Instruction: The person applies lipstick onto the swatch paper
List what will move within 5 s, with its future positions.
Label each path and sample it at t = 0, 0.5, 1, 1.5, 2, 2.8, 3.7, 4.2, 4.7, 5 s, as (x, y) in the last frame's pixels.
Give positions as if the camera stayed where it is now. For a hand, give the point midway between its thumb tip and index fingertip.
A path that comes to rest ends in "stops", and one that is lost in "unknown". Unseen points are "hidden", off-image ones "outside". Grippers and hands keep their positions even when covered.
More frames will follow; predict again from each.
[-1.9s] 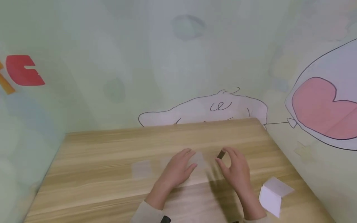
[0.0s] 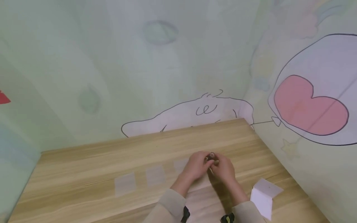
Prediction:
dark lipstick tube: (210, 159) (208, 158) (206, 156) (201, 155) (195, 154) (185, 156) (175, 158) (169, 160) (164, 161) (163, 161)
small brownish lipstick cap: (212, 155) (210, 155) (207, 153) (202, 152) (194, 151) (182, 153) (170, 155) (162, 156) (151, 161) (149, 161)
left hand: (206, 157) (204, 155) (201, 154) (197, 153) (190, 153) (178, 153) (167, 156) (159, 157) (148, 162) (146, 161)
right hand: (202, 158) (200, 158) (198, 157) (193, 156) (186, 156) (174, 156) (163, 160) (158, 162) (155, 162) (153, 162)

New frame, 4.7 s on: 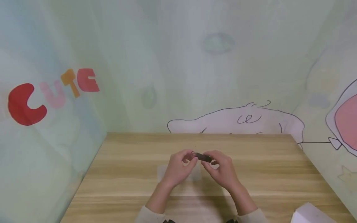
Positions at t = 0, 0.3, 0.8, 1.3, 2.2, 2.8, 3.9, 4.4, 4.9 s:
dark lipstick tube: (205, 158) (204, 158) (203, 158) (204, 159) (212, 153) (213, 153) (210, 154) (209, 155) (208, 156)
small brownish lipstick cap: (194, 155) (192, 155) (190, 156) (191, 158) (173, 151) (171, 150) (155, 159) (145, 168) (142, 170)
left hand: (191, 156) (189, 154) (189, 156) (189, 158) (168, 150) (164, 153) (153, 157) (144, 166) (141, 171)
right hand: (196, 158) (195, 157) (192, 158) (191, 160) (204, 154) (204, 153) (202, 154) (200, 155) (199, 156)

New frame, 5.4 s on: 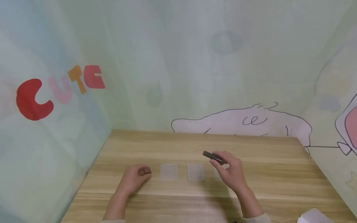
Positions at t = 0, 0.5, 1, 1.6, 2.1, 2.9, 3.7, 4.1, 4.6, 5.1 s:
dark lipstick tube: (213, 157) (213, 157) (211, 156) (207, 156) (202, 156) (198, 157) (196, 157) (193, 156) (194, 156) (200, 152)
left hand: (145, 171) (145, 160) (161, 157) (179, 157) (191, 156) (189, 154) (187, 155) (187, 156) (188, 156) (175, 155)
right hand: (204, 156) (203, 157) (202, 156) (198, 156) (194, 156) (189, 157) (188, 159) (189, 159) (187, 156) (194, 153)

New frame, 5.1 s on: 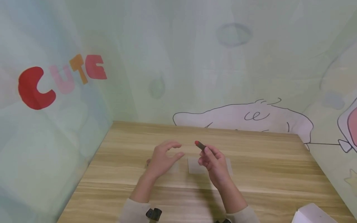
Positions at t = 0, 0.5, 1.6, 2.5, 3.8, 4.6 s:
dark lipstick tube: (202, 147) (203, 147) (200, 148) (175, 155) (172, 157) (173, 164)
left hand: (177, 149) (161, 152) (158, 163) stops
right hand: (197, 147) (198, 147) (195, 149) (167, 155) (164, 157) (164, 165)

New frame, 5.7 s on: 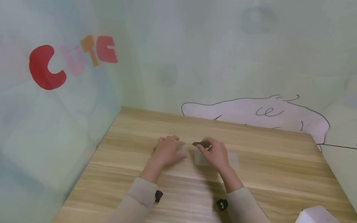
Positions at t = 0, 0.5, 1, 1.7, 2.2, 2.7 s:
dark lipstick tube: (201, 144) (211, 146) (211, 148) (207, 150) (207, 154) (207, 157)
left hand: (179, 148) (189, 151) (190, 154) stops
right hand: (192, 144) (201, 145) (201, 147) (197, 149) (197, 153) (197, 156)

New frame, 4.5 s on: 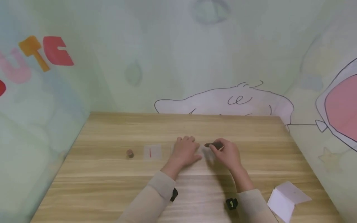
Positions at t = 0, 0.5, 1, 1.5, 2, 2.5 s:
right hand: (204, 145) (204, 144) (202, 144) (202, 147) (202, 152) (203, 148)

